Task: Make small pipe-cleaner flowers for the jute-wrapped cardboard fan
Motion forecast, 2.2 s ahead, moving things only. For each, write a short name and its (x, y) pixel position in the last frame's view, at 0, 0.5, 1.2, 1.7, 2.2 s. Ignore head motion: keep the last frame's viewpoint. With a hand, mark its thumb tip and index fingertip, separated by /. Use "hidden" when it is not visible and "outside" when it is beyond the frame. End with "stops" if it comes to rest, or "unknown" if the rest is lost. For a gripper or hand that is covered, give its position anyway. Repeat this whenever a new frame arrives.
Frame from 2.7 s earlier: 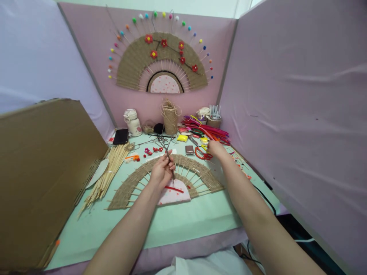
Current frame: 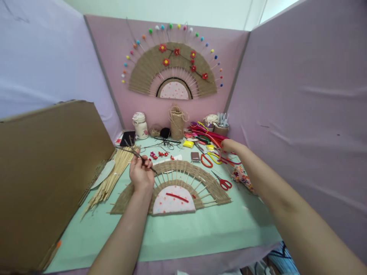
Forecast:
brown branching twig: (139, 157) (142, 157) (147, 157) (149, 156) (156, 158)
left hand: (143, 158)/(139, 152) (146, 157)/(143, 152) (150, 158)/(148, 154) (153, 160)/(151, 156) (158, 159)/(159, 154)
right hand: (222, 150)/(221, 150) (211, 144)/(220, 139) (215, 141)/(219, 132) (198, 141)/(199, 139) unknown

